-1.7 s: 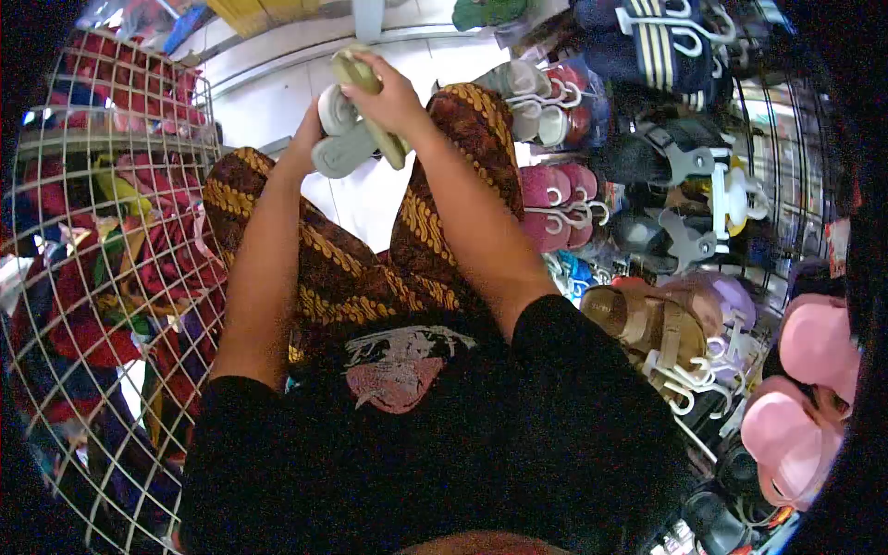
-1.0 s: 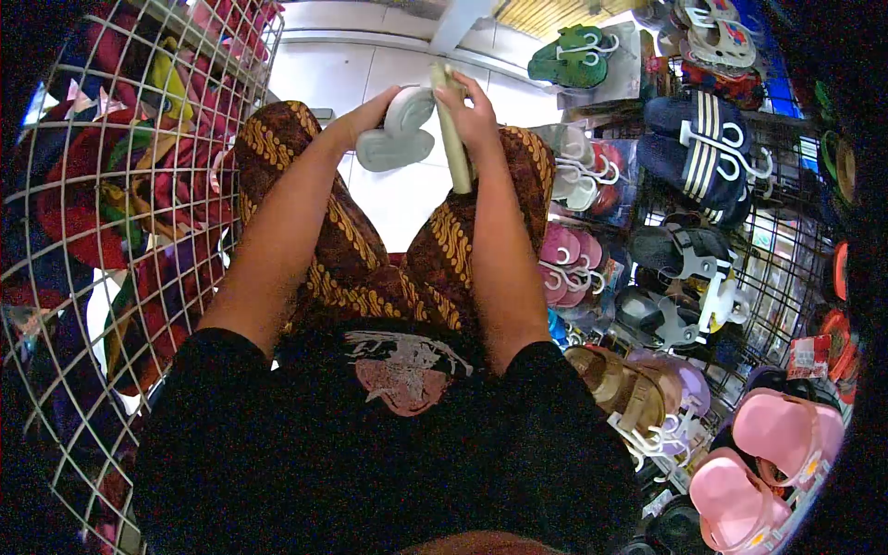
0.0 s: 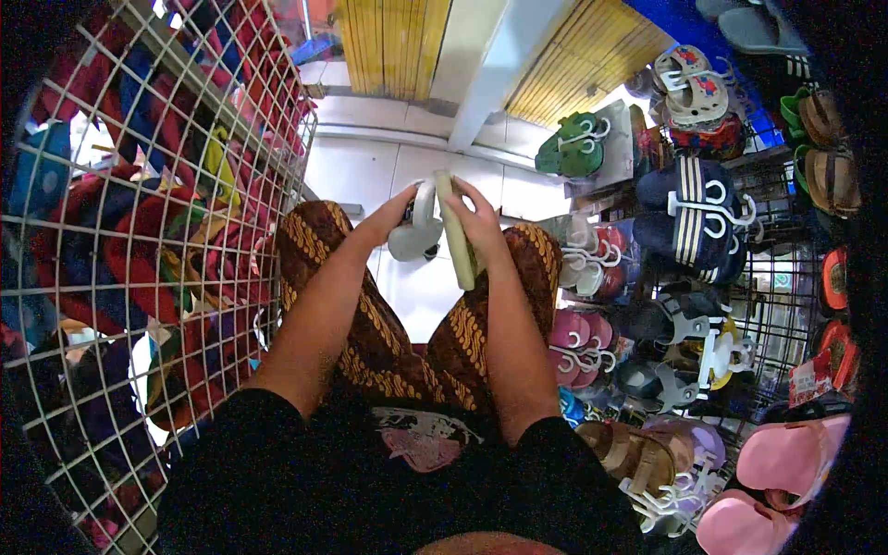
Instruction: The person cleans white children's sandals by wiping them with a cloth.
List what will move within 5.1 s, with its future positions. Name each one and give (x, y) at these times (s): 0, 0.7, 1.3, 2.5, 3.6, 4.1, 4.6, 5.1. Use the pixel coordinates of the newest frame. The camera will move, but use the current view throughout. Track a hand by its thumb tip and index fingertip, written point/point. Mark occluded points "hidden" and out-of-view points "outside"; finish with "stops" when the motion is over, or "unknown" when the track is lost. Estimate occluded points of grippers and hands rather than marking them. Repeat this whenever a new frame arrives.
pair of white children's sandals: (418, 225) (422, 225) (399, 199) (398, 178) (411, 174) (404, 180) (410, 194) (409, 181)
folded pale yellow cloth: (455, 230) (457, 224) (443, 239) (459, 226) (456, 234) (455, 233) (453, 221) (448, 204)
left hand: (416, 184)/(435, 193) (416, 190)/(434, 197) (372, 171)/(399, 171) (377, 163)/(399, 166) (412, 179)/(422, 178) (408, 183)/(406, 181) (407, 176)/(414, 186) (431, 195)/(419, 196)
right hand: (446, 196)/(452, 180) (453, 195)/(460, 188) (424, 222)/(433, 196) (445, 203)/(464, 187) (442, 217)/(461, 190) (453, 215)/(471, 180) (449, 210)/(465, 183) (449, 217)/(459, 187)

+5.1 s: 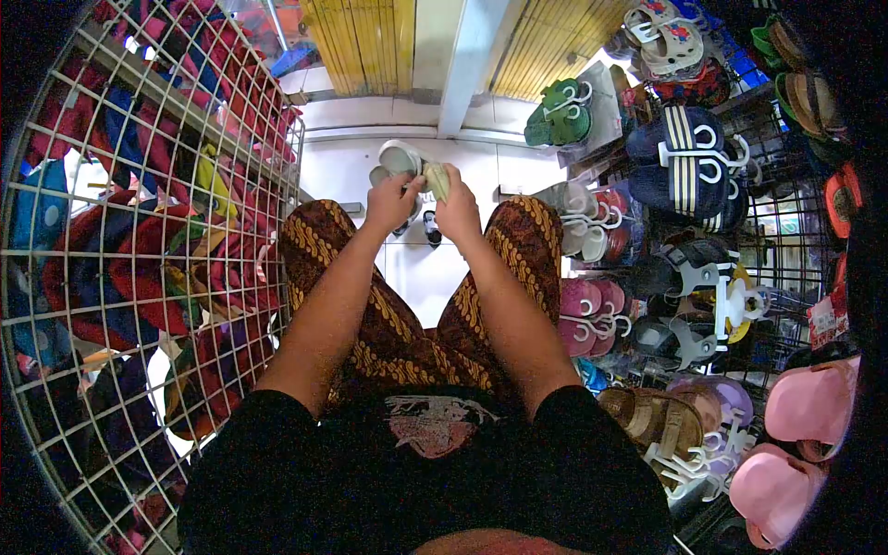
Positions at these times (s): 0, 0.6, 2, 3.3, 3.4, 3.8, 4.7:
pair of white children's sandals: (398, 169) (402, 169) (422, 187) (474, 304) (476, 304) (483, 301) (456, 293)
folded pale yellow cloth: (440, 186) (434, 185) (492, 246) (533, 275) (535, 272) (530, 269) (535, 239)
left hand: (422, 180)/(411, 183) (406, 166)/(409, 174) (422, 175)/(429, 190) (491, 346)/(486, 304) (491, 356)/(492, 303) (477, 345)/(503, 306) (452, 336)/(458, 281)
right hand: (442, 199)/(448, 168) (438, 200)/(443, 168) (506, 210)/(482, 202) (541, 292)/(549, 264) (533, 293)/(547, 266) (524, 293)/(552, 266) (486, 243)/(491, 229)

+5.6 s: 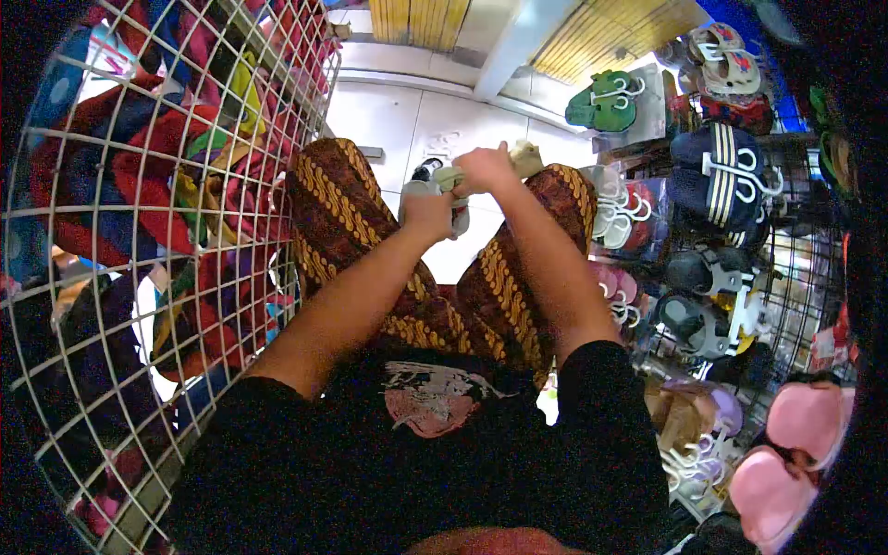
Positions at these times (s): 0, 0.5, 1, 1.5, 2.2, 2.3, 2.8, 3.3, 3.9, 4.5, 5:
pair of white children's sandals: (434, 207) (442, 203) (444, 193) (445, 202) (446, 194) (446, 189) (451, 189) (455, 190) (458, 194) (459, 194) (458, 184)
folded pale yellow cloth: (486, 168) (486, 162) (487, 157) (487, 164) (483, 156) (484, 150) (491, 147) (485, 150) (468, 123) (426, 142) (441, 110)
left hand: (451, 241)/(447, 203) (459, 228)/(453, 194) (463, 220)/(450, 188) (463, 225)/(445, 193) (458, 210)/(449, 188) (459, 207)/(449, 185) (459, 204)/(447, 185) (458, 200)/(450, 182) (467, 211)/(453, 186) (464, 207)/(457, 183) (466, 199)/(457, 180)
right hand: (462, 193)/(461, 170) (466, 167)/(460, 157) (467, 157)/(462, 149) (469, 168)/(463, 162) (460, 165)/(456, 147) (460, 158)/(459, 140) (460, 150)/(464, 136) (456, 152)/(463, 136) (468, 104)/(467, 101) (451, 162)/(440, 143) (452, 136)/(457, 121)

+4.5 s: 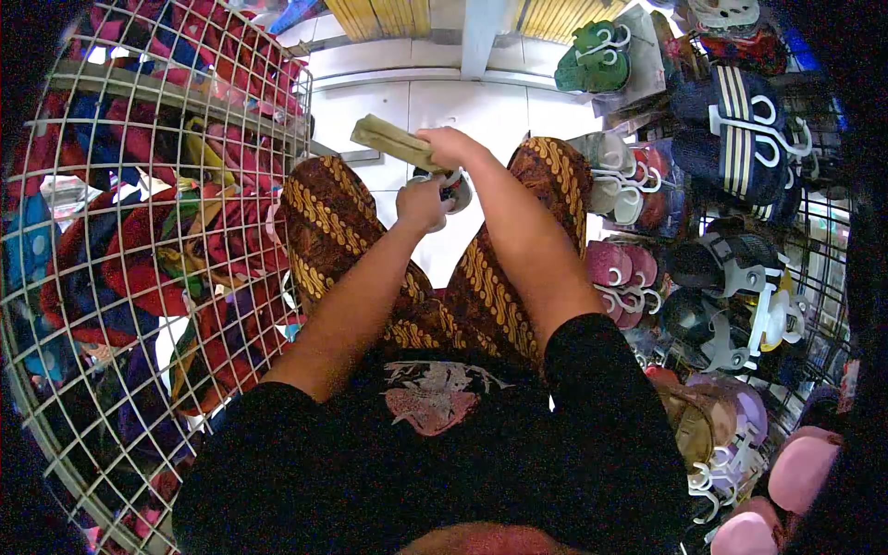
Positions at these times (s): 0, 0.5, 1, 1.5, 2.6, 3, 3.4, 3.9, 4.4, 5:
pair of white children's sandals: (444, 191) (441, 182) (417, 157) (402, 143) (372, 139) (370, 123) (369, 125) (362, 127) (370, 144) (391, 137)
folded pale yellow cloth: (400, 144) (405, 110) (464, 52) (451, 130) (476, 116) (438, 136) (431, 140) (440, 147) (416, 141) (448, 130)
left hand: (451, 204)/(441, 180) (451, 196)/(440, 177) (397, 139)/(408, 140) (383, 129)/(420, 127) (334, 134)/(370, 125) (335, 131)/(378, 119) (343, 128)/(379, 125) (343, 122)/(364, 114) (354, 124)/(376, 111) (353, 125)/(384, 113)
right hand: (429, 159)/(415, 142) (422, 134)/(425, 117) (453, 78)/(470, 57) (442, 168)/(448, 162) (467, 158)/(471, 149) (450, 170)/(469, 159) (437, 183)/(456, 172) (438, 177)/(435, 172) (428, 171)/(429, 163) (441, 142)/(441, 157)

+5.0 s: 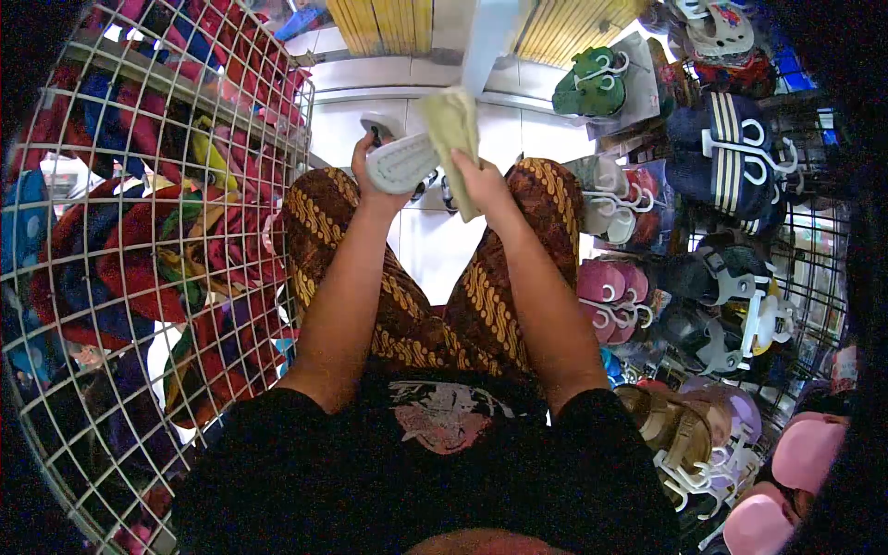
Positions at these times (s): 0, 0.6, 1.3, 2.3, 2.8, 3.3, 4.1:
folded pale yellow cloth: (455, 148) (446, 156) (436, 142) (425, 162) (424, 170) (414, 187) (456, 162)
left hand: (362, 138)/(392, 128) (352, 143)/(387, 130) (379, 130)/(400, 139) (397, 138)/(412, 149) (381, 134)/(407, 137) (380, 136)/(402, 139) (376, 141)/(395, 148)
right hand: (448, 160)/(446, 175) (439, 163)/(432, 185) (441, 170)/(446, 152) (450, 182)/(443, 149) (443, 176)/(444, 140) (439, 187)/(431, 149) (452, 170)/(454, 165)

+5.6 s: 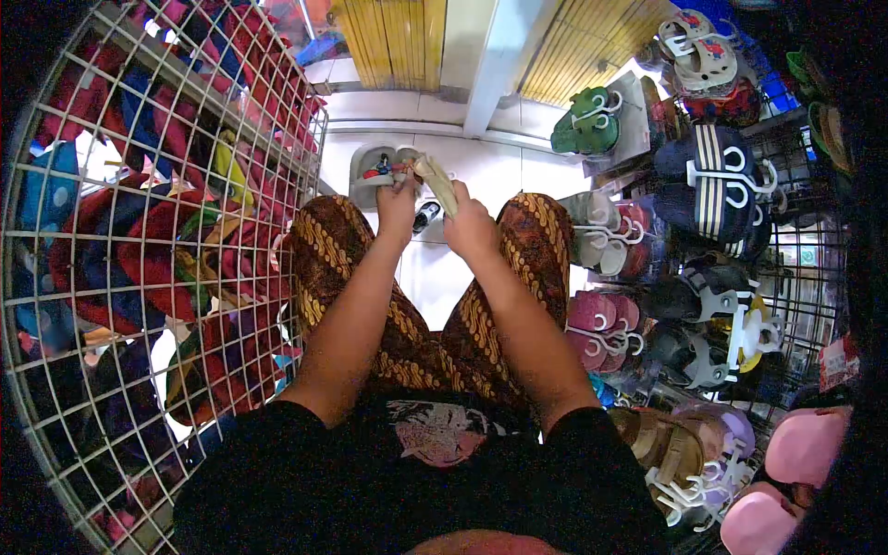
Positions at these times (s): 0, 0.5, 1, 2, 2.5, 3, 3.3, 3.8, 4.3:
pair of white children's sandals: (387, 173) (395, 176) (395, 182) (394, 172) (410, 168) (412, 177) (405, 177) (389, 174) (382, 175)
folded pale yellow cloth: (437, 187) (447, 187) (469, 180) (463, 178) (467, 175) (474, 176) (471, 175) (465, 175) (437, 188)
left hand: (413, 175)/(411, 171) (423, 178)/(428, 180) (408, 169)/(412, 174) (415, 171)/(412, 169) (437, 184)/(440, 180) (435, 185)/(432, 180) (429, 183)/(424, 181) (412, 172)/(406, 176) (415, 175)/(404, 183)
right hand: (450, 214)/(456, 187) (451, 213)/(460, 191) (460, 189)/(473, 177) (452, 188)/(464, 176) (459, 178)/(453, 174) (472, 171)/(458, 170) (469, 173)/(461, 174) (456, 186)/(467, 176) (437, 213)/(449, 194)

